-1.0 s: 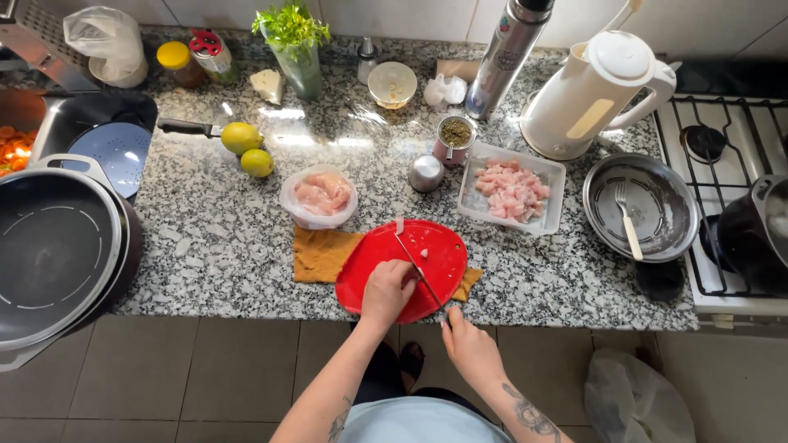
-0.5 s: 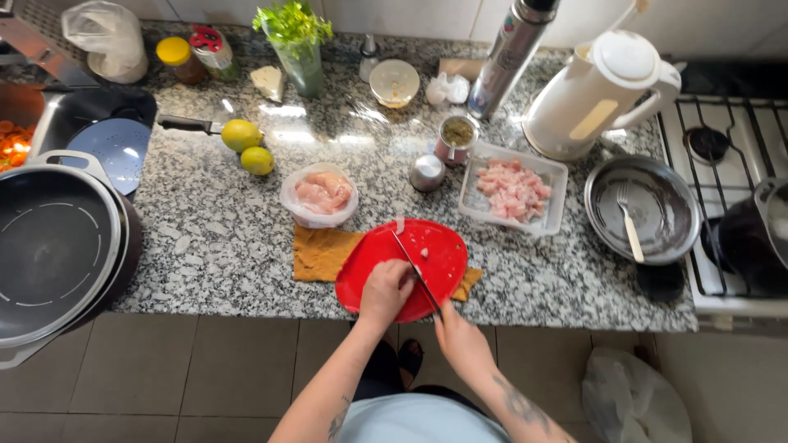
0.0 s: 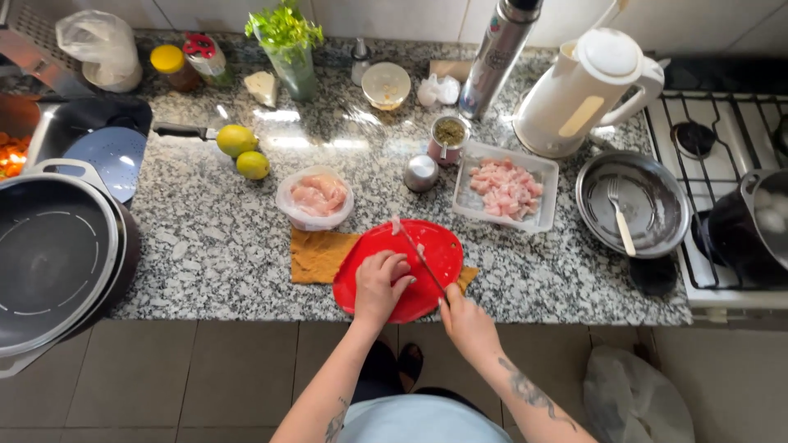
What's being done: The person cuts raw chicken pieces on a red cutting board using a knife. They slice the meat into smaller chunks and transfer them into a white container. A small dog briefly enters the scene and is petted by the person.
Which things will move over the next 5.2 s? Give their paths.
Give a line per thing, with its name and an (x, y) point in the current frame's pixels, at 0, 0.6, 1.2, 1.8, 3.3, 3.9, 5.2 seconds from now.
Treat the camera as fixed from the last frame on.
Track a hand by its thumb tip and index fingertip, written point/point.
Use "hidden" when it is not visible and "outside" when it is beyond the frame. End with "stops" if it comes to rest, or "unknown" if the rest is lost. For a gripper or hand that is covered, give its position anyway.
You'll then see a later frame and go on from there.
large kitchen knife: (432, 274) (403, 263) (431, 273) (404, 260) (419, 266) (465, 293) (469, 272)
small bunch of raw chicken chunks: hidden hidden hidden hidden (419, 254) (462, 284) (399, 268)
left hand: (410, 276)/(404, 260) (397, 275)/(397, 269) (406, 275)/(404, 272) (400, 276)/(401, 265) (401, 280)/(398, 276) (411, 258)/(410, 255) (389, 271)/(386, 247)
right hand: (441, 306)/(449, 295) (414, 295)/(422, 289) (439, 309)/(447, 294) (412, 289)/(421, 281) (428, 295)/(438, 284) (491, 329)/(489, 307) (486, 306)/(483, 277)

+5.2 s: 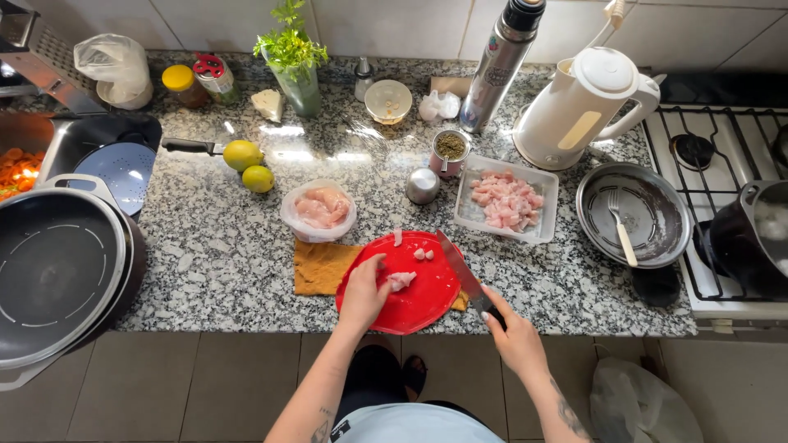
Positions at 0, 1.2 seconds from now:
large kitchen knife: (469, 283) (564, 285)
left hand: (390, 284)/(387, 260) (438, 247)/(442, 234)
right hand: (487, 317)/(483, 288) (569, 339)/(572, 303)

